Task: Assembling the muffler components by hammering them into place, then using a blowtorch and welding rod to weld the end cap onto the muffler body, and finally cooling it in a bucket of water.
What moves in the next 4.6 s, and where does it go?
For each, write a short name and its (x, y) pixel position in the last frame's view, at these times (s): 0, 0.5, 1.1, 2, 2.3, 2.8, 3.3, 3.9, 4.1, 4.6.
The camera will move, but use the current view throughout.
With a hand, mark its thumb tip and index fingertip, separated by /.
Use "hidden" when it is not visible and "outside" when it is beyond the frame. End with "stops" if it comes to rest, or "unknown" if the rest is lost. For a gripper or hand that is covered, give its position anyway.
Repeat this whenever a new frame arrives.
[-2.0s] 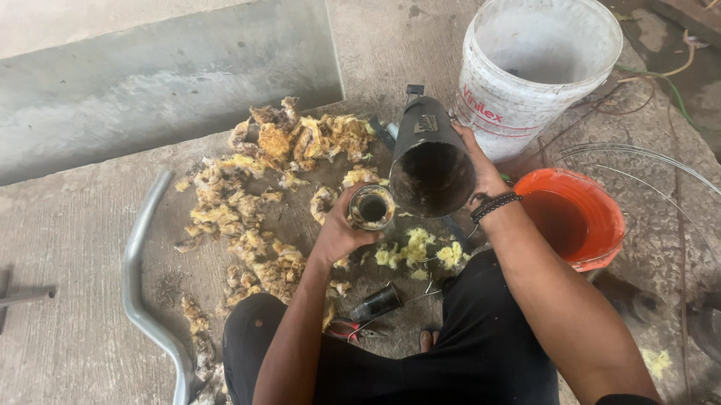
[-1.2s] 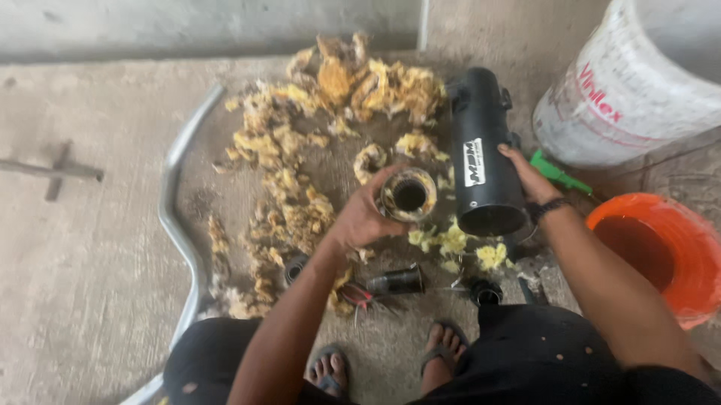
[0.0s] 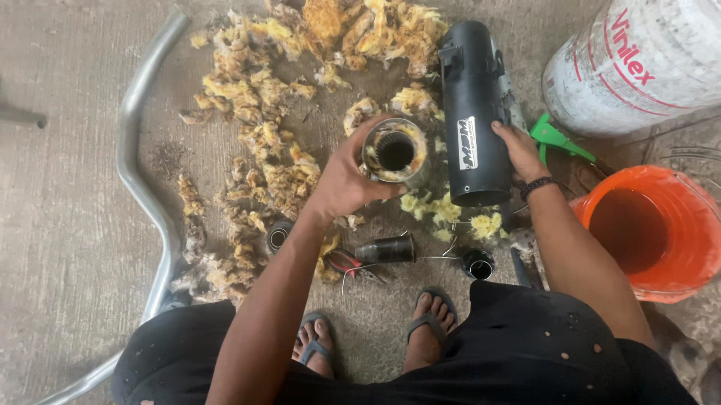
black muffler shell: (475, 115) (499, 113) (510, 111) stops
silver inner muffler tube: (394, 151) (405, 150) (432, 140) (420, 152) (413, 154) (414, 152) (423, 152) (421, 147) (420, 148) (421, 136)
black muffler end cap: (479, 266) (479, 266) (476, 265) (429, 138) (420, 144) (430, 141) (442, 138) (443, 129) (443, 130) (439, 117)
left hand: (404, 197)/(396, 124) (415, 199)/(406, 124) (437, 187)/(426, 113) (435, 197)/(428, 119) (432, 198)/(425, 118) (434, 195)/(427, 118) (446, 192)/(433, 107) (451, 178)/(436, 100) (451, 175)/(436, 99) (446, 170)/(419, 83)
right hand: (486, 127)/(493, 131) (534, 129)/(539, 129) (472, 283)/(466, 255) (452, 173)/(443, 107) (444, 178)/(430, 116) (446, 190)/(438, 106) (440, 189)/(447, 114) (444, 176)/(456, 107) (440, 175)/(456, 105) (436, 176)/(466, 78)

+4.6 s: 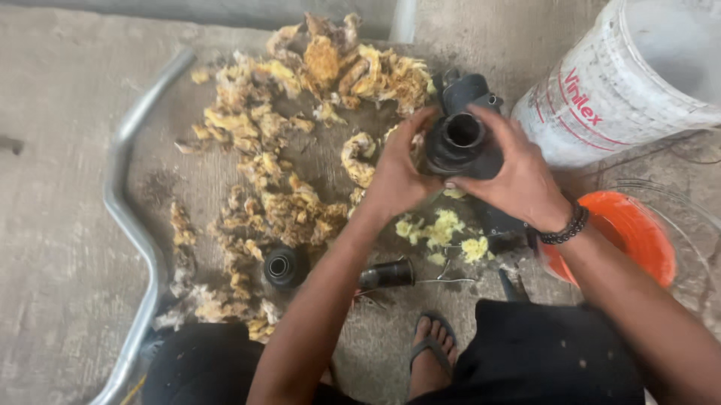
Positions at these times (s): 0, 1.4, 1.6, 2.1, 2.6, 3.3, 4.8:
silver inner muffler tube: (437, 158) (466, 193) (462, 193) (457, 181) (476, 185) (463, 194) (456, 201)
black muffler end cap: (457, 139) (488, 191) (485, 190) (476, 168) (449, 153) (467, 153) (470, 155)
ball-peen hammer: hidden (557, 280) (557, 280) (557, 280) (530, 282) (534, 269) (547, 219)
left hand: (460, 186)/(434, 114) (491, 238)/(486, 163) (486, 234)/(482, 162) (489, 218)/(480, 145) (463, 195)/(454, 144) (480, 198)/(462, 134) (485, 204)/(471, 135)
right hand: (451, 192)/(476, 109) (490, 235)/(497, 167) (485, 234)/(495, 165) (480, 209)/(494, 149) (525, 316)/(534, 306) (525, 299)/(538, 321) (521, 243)/(527, 231)

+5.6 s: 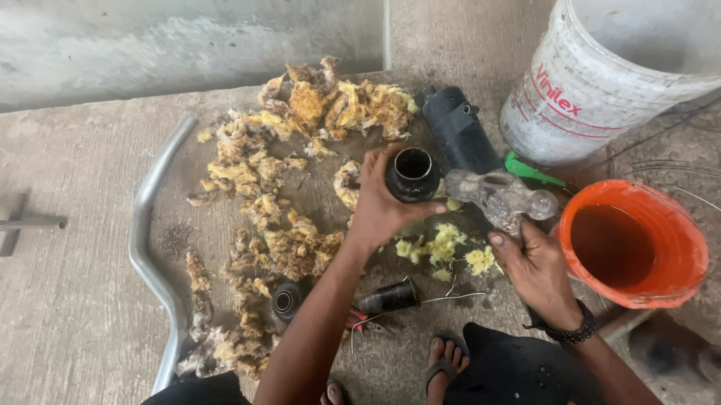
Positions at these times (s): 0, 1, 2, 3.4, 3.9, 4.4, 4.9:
silver inner muffler tube: (411, 205) (412, 208) (412, 192) (406, 195) (412, 186) (406, 191) (404, 187)
ball-peen hammer: (504, 200) (497, 196) (531, 160) (492, 177) (506, 161) (511, 162) (537, 150)
left hand: (443, 224)/(408, 154) (431, 209)/(415, 148) (441, 212)/(426, 156) (425, 199)/(409, 145) (431, 195)/(419, 141) (435, 203)/(421, 150) (435, 203)/(423, 150)
right hand: (500, 244)/(501, 258) (500, 239)/(503, 261) (544, 222)/(551, 202) (504, 217)/(502, 188) (514, 202)/(508, 182) (527, 195)/(516, 193) (550, 188)/(541, 214)

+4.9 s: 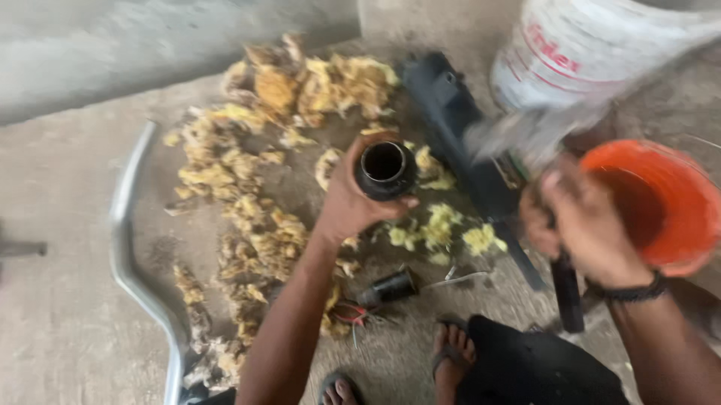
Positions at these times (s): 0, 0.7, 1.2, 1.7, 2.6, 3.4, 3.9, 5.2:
silver inner muffler tube: (383, 197) (379, 230) (376, 238) (368, 191) (384, 169) (369, 186) (376, 182) (367, 187)
black muffler end cap: (384, 169) (420, 229) (433, 257) (373, 155) (360, 151) (357, 141) (360, 148) (347, 157)
ball-peen hammer: (535, 137) (537, 251) (521, 269) (486, 304) stops
left hand: (420, 213)/(402, 150) (449, 274)/(429, 197) (463, 303)/(432, 222) (403, 209)/(358, 141) (416, 196)/(378, 137) (391, 228)/(372, 164) (408, 215)/(380, 153) (391, 211)/(363, 148)
right hand: (552, 182)/(543, 210) (512, 289)/(515, 262) (511, 289)/(524, 256) (398, 210)/(391, 135) (340, 169)/(338, 142) (334, 138)/(336, 121) (333, 159)/(336, 141) (345, 185)/(342, 126)

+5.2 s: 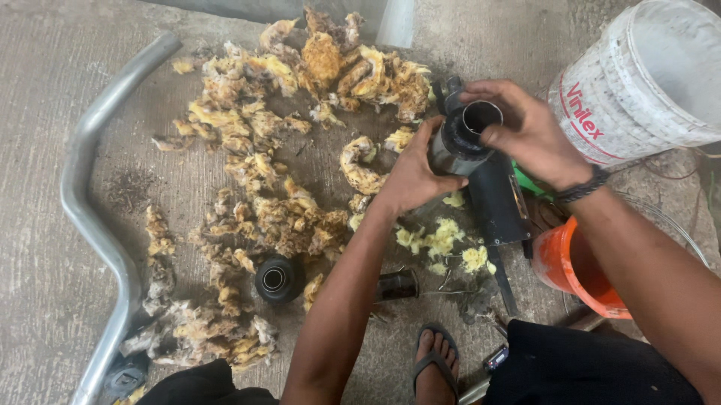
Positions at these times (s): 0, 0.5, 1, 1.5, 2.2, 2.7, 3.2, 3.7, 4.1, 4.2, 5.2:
silver inner muffler tube: (448, 166) (427, 193) (425, 187) (445, 197) (447, 202) (445, 200) (432, 204) (423, 204) (464, 175) (444, 208) (445, 213)
black muffler end cap: (473, 126) (453, 124) (419, 129) (453, 142) (477, 144) (475, 143) (498, 163) (503, 162) (491, 148) (483, 154) (478, 154)
ball-peen hammer: (482, 308) (482, 308) (483, 304) (489, 299) (571, 173) (565, 178) (556, 159) (545, 141) (545, 168) (600, 157) (563, 165)
left hand: (472, 193)/(455, 129) (471, 184)/(450, 101) (444, 180)/(423, 113) (466, 196)/(449, 127) (495, 195)/(469, 126) (491, 190)/(469, 125) (532, 202)/(505, 144) (532, 202)/(499, 149) (515, 208)/(492, 136) (498, 203)/(488, 140) (496, 207)/(482, 134)
right hand: (471, 150)/(470, 97) (456, 170)/(467, 115) (508, 292)/(515, 279) (501, 313)/(502, 316) (570, 234)/(586, 217) (564, 231)/(577, 209) (573, 220)/(567, 210) (553, 202)/(554, 202) (561, 225)/(559, 212) (600, 215)/(615, 226) (570, 217)/(582, 224)

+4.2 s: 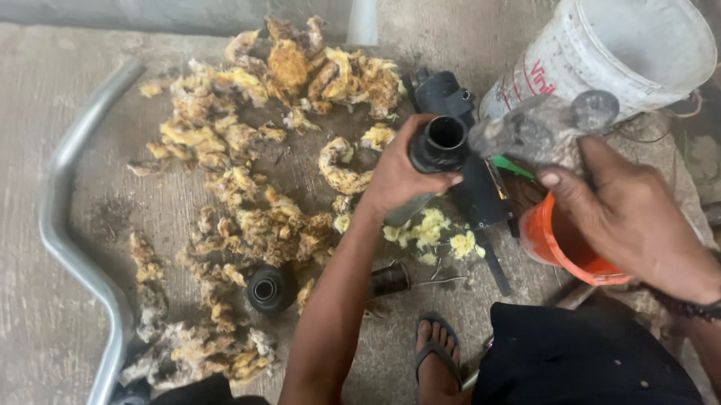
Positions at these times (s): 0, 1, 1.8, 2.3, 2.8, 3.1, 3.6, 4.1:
black muffler end cap: (440, 143) (436, 144) (426, 137) (422, 142) (414, 137) (414, 139) (415, 131) (421, 126)
ball-peen hammer: (543, 133) (514, 145) (507, 146) (516, 126) (500, 120) (486, 141) (494, 142) (492, 136)
left hand: (460, 189)/(445, 129) (459, 193)/(438, 124) (447, 188)/(425, 124) (453, 196)/(425, 121) (440, 179)/(419, 128) (441, 179)/(413, 122) (440, 175)/(412, 116) (448, 170)/(419, 117)
right hand: (555, 188)/(571, 198) (528, 194)/(542, 199) (524, 197)/(525, 193) (525, 178)/(539, 188) (511, 172)/(519, 179) (500, 190)/(501, 172) (500, 204)/(516, 171) (506, 191)/(510, 184)

